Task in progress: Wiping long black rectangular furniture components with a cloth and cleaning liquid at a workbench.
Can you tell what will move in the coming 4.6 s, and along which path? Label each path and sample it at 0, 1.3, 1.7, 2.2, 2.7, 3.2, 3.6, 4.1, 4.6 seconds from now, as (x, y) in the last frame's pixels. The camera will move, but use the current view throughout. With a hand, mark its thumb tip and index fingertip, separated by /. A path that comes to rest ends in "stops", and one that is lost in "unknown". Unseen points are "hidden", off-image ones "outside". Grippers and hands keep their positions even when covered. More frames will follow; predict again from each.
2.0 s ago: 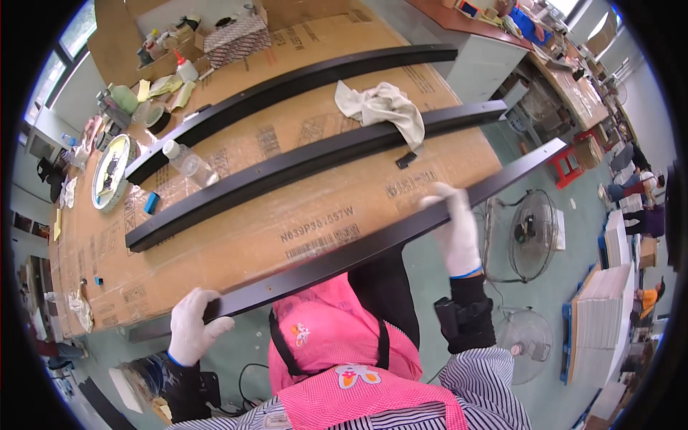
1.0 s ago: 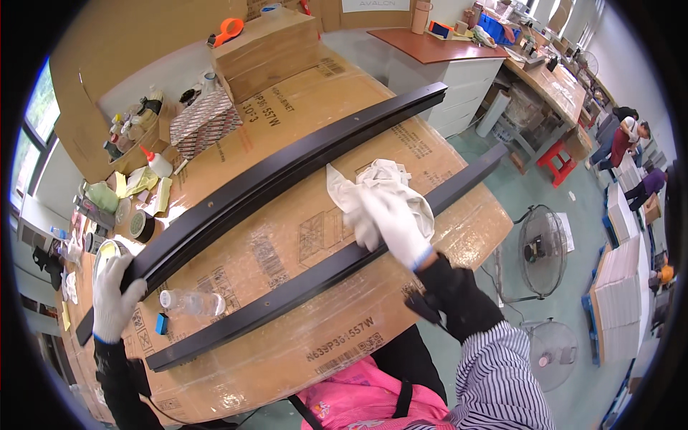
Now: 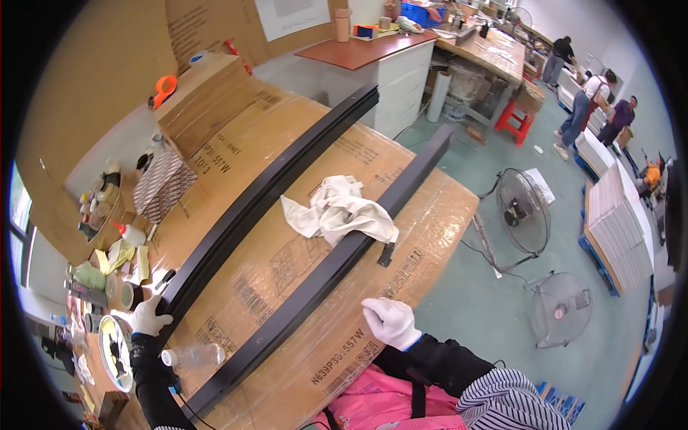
white wiping cloth: (340, 212) (340, 212) (340, 212) (340, 212) (323, 211) (362, 236) (449, 320) (452, 312) (451, 320)
long flat black strip: hidden hidden hidden hidden hidden hidden (363, 258) (399, 275) (394, 277)
left hand: (169, 321)/(160, 298) (166, 317)/(158, 298) (168, 315)/(161, 296) (102, 311)/(114, 320) (270, 348)/(236, 324) (263, 347)/(243, 329) (286, 375)/(265, 362) (311, 398)/(290, 384) (308, 397)/(290, 385)
right hand: (368, 309)/(367, 303) (359, 310)/(360, 303) (360, 311)/(363, 308) (366, 302)/(368, 298) (306, 224)/(316, 184) (375, 232)/(366, 225) (469, 300)/(458, 300) (467, 297)/(459, 295) (475, 301)/(471, 304)

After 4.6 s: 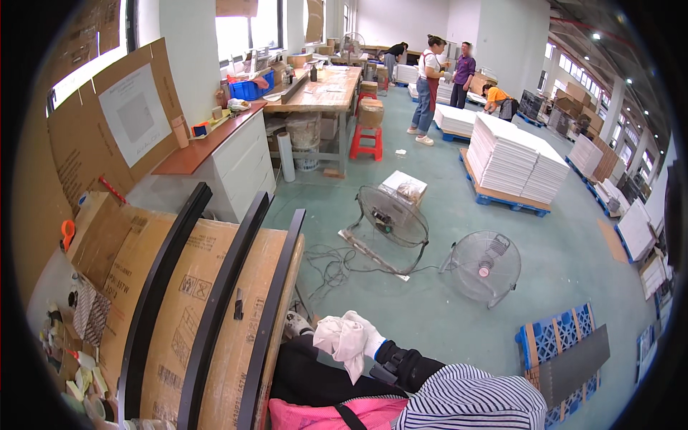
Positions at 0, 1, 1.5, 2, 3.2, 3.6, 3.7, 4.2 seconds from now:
white wiping cloth: (340, 340) (255, 338) (290, 244) (331, 219) (285, 240) (294, 235) (318, 223) (289, 234)
long flat black strip: (264, 328) (266, 384) (284, 368) (292, 362) (278, 352) (283, 358) (290, 347) (275, 340)
right hand: (348, 315)/(345, 319) (260, 348)/(241, 328) (289, 249)/(283, 233) (323, 200)/(328, 197) (282, 242)/(276, 232) (289, 218)/(291, 219) (320, 207)/(320, 204) (283, 239)/(281, 229)

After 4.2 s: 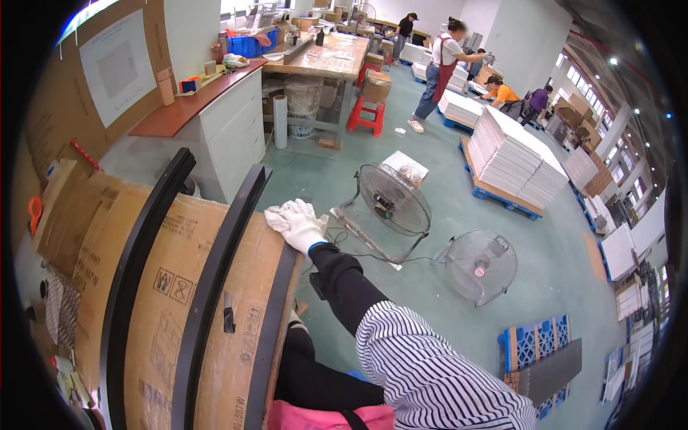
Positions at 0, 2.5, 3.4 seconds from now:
white wiping cloth: (286, 219) outside outside
long flat black strip: (265, 346) (251, 373) (248, 375)
right hand: (279, 226)/(276, 213) outside (218, 412)/(215, 405)

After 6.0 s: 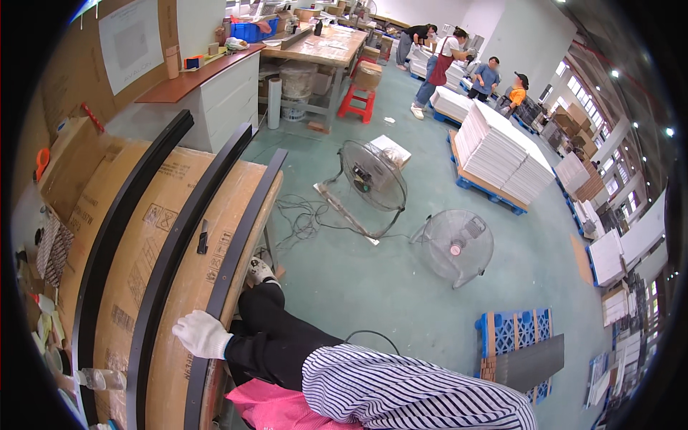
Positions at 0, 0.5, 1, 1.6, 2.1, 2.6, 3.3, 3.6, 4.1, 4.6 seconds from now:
white wiping cloth: hidden outside outside outside (204, 344) (214, 329) (288, 177) (326, 294) (320, 264) (215, 301)
long flat black strip: (214, 306) (210, 328) (200, 373) (197, 371) (193, 367) (211, 331) (235, 308) (223, 323) (205, 325) (231, 340)
right hand: (183, 340)/(184, 336) (185, 344)/(188, 343) (189, 325)/(184, 321) (183, 330)/(178, 328) (190, 283)/(178, 283) (212, 316)/(203, 310) (296, 183)/(298, 189) (328, 279)/(321, 280) (317, 253)/(314, 244) (223, 301)/(224, 290)

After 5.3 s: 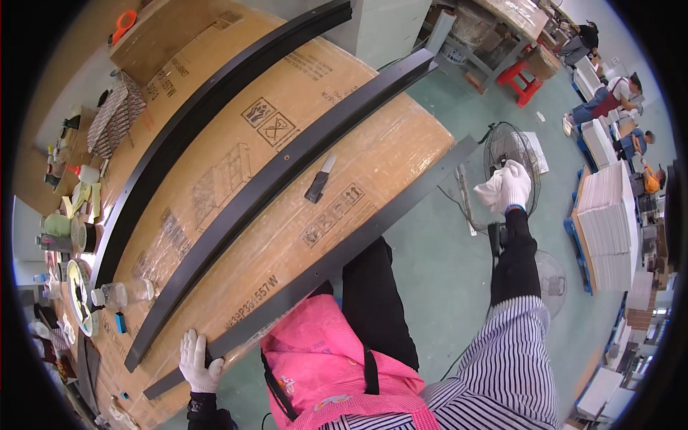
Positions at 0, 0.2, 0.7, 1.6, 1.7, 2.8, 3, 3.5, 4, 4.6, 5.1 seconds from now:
white wiping cloth: (493, 190) (473, 178) (385, 198) (384, 194) (332, 247) (379, 221) (363, 248) (384, 216) (378, 243) (372, 226) (444, 169)
long flat black strip: (315, 274) (303, 273) (302, 275) (285, 284) (290, 282) (283, 293) (282, 293) (283, 292) (285, 291) (286, 291) (295, 286)
right hand: (508, 167)/(509, 160) (488, 155)/(486, 147) (375, 204)/(378, 188) (376, 198)/(381, 193) (322, 253)/(327, 246) (378, 220)/(369, 200) (371, 227)/(360, 217) (388, 212)/(377, 197) (385, 229)/(373, 215) (364, 223)/(367, 217) (432, 165)/(431, 149)

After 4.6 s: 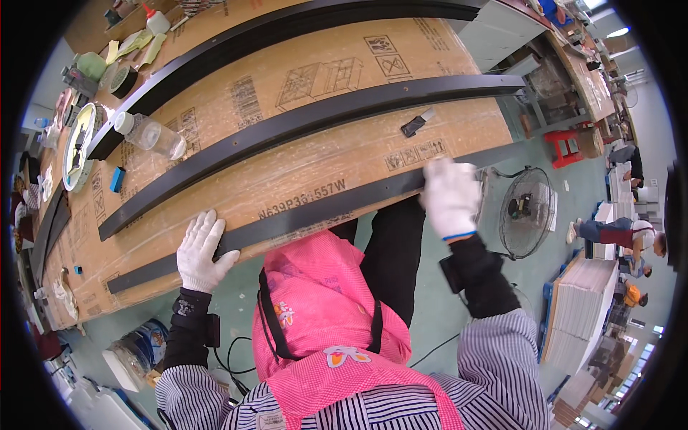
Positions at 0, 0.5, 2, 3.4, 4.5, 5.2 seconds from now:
white wiping cloth: (435, 183) (499, 171) (306, 212) (290, 175) (165, 241) (70, 250)
long flat black strip: (326, 209) (333, 208) (323, 198) (267, 226) (275, 224) (272, 219)
left hand: (232, 252)/(220, 220) (229, 257)/(217, 226) (229, 251)/(216, 221) (329, 201)/(329, 183) (167, 243)/(170, 235) (75, 234)/(69, 236)
right hand: (430, 177)/(434, 174) (491, 163)/(496, 151) (309, 218)/(309, 219) (365, 160)/(361, 165) (390, 155)/(396, 169) (379, 153)/(388, 164)

